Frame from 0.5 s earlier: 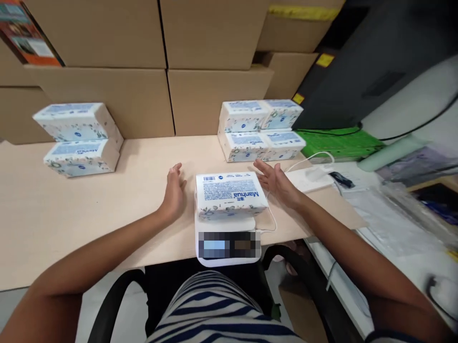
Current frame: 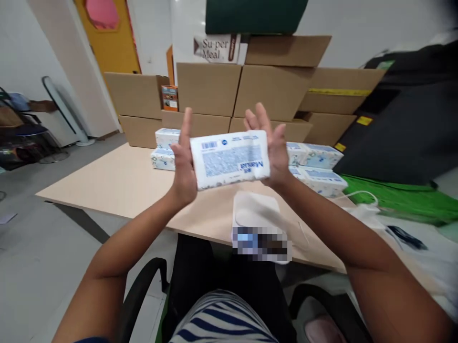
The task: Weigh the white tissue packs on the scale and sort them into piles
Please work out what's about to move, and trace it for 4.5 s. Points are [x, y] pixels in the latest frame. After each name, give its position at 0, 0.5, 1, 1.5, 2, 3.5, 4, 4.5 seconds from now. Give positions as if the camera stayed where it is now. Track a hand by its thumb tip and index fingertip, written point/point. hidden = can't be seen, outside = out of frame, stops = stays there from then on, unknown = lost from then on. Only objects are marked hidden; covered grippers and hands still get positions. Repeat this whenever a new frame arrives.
white Manhua tissue pack: [230, 159] [162, 135] [163, 153] [158, 144] [166, 140] stops
white Manhua tissue pack: [296, 176] [296, 176] [296, 176] [296, 176] [296, 176] hidden hidden [287, 140]
left hand: [173, 136]/[193, 109] [116, 103]/[136, 106] [149, 152]/[153, 153] unknown

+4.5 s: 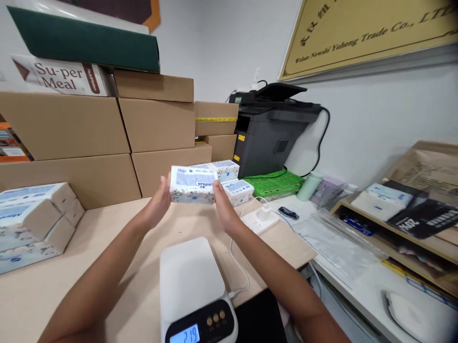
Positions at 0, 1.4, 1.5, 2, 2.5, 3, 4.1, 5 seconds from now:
white Manhua tissue pack: [193, 185] [207, 270] [206, 268] [204, 264] [205, 264] [205, 264] [205, 264] outside
left hand: [164, 173]/[189, 173] [167, 250]/[183, 249] [165, 252]/[180, 245] [160, 253]/[175, 239] [125, 261]/[155, 228] [113, 251]/[146, 224] [128, 247]/[150, 231] unknown
right hand: [213, 183]/[208, 176] [227, 267]/[208, 242] [227, 269]/[208, 241] [232, 266]/[210, 235] [250, 235]/[224, 212] [252, 222]/[223, 211] [246, 229]/[221, 211] unknown

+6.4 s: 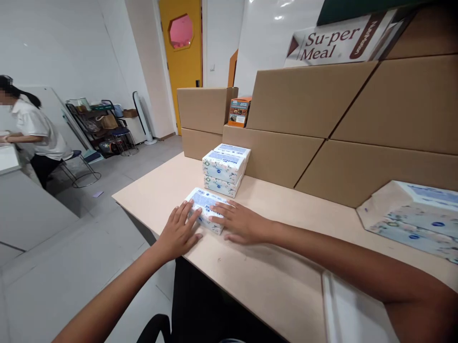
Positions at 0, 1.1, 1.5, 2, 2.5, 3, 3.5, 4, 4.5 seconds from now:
white Manhua tissue pack: [207, 210] [213, 195] [214, 184] stops
white Manhua tissue pack: outside outside outside outside outside outside [422, 318] [450, 329] [452, 335]
left hand: [198, 231]/[200, 210] [206, 210]/[210, 194] [234, 228]/[236, 206] [344, 243]/[335, 221] outside outside [364, 238]/[329, 228] [348, 233]/[352, 232] [343, 235]/[349, 232]
right hand: [224, 239]/[208, 220] [229, 218]/[216, 202] [257, 239]/[241, 211] outside outside unknown

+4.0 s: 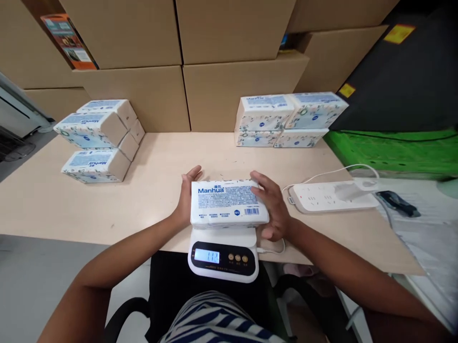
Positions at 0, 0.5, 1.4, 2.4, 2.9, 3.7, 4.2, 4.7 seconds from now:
left hand: [181, 169]/[202, 164] [186, 171]/[206, 164] [181, 164]/[204, 165] [179, 163]/[201, 163] [180, 162]/[201, 163] [179, 162]/[201, 165] [178, 162]/[200, 165] [171, 163]/[192, 159]
right hand: [259, 245]/[257, 194] [265, 245]/[255, 183] [286, 244]/[266, 177] unknown

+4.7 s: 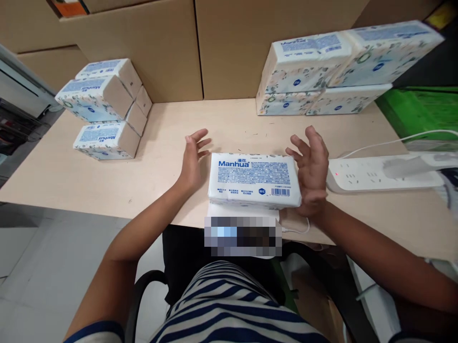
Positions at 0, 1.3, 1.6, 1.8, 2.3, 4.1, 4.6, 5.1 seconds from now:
white Manhua tissue pack: [254, 180] outside [42, 148] [59, 141] [34, 128] [74, 103] stops
white Manhua tissue pack: [309, 63] [309, 63] [309, 63] [309, 63] [309, 63] [284, 56] [282, 62] [280, 58]
left hand: [181, 134]/[205, 130] outside outside/[41, 132] outside/[49, 128] [9, 137]/outside [258, 39]/[276, 45] unknown

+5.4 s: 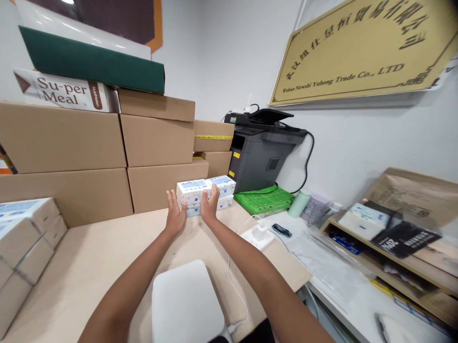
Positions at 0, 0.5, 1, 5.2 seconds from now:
white Manhua tissue pack: [193, 191] [194, 191] [194, 192] [194, 291]
left hand: [187, 200]/[172, 190] [185, 200]/[173, 192] [175, 198]/[179, 195] outside/[159, 293]
right hand: [207, 189]/[212, 182] [208, 191]/[211, 185] [206, 192]/[208, 190] [259, 336]/[227, 267]

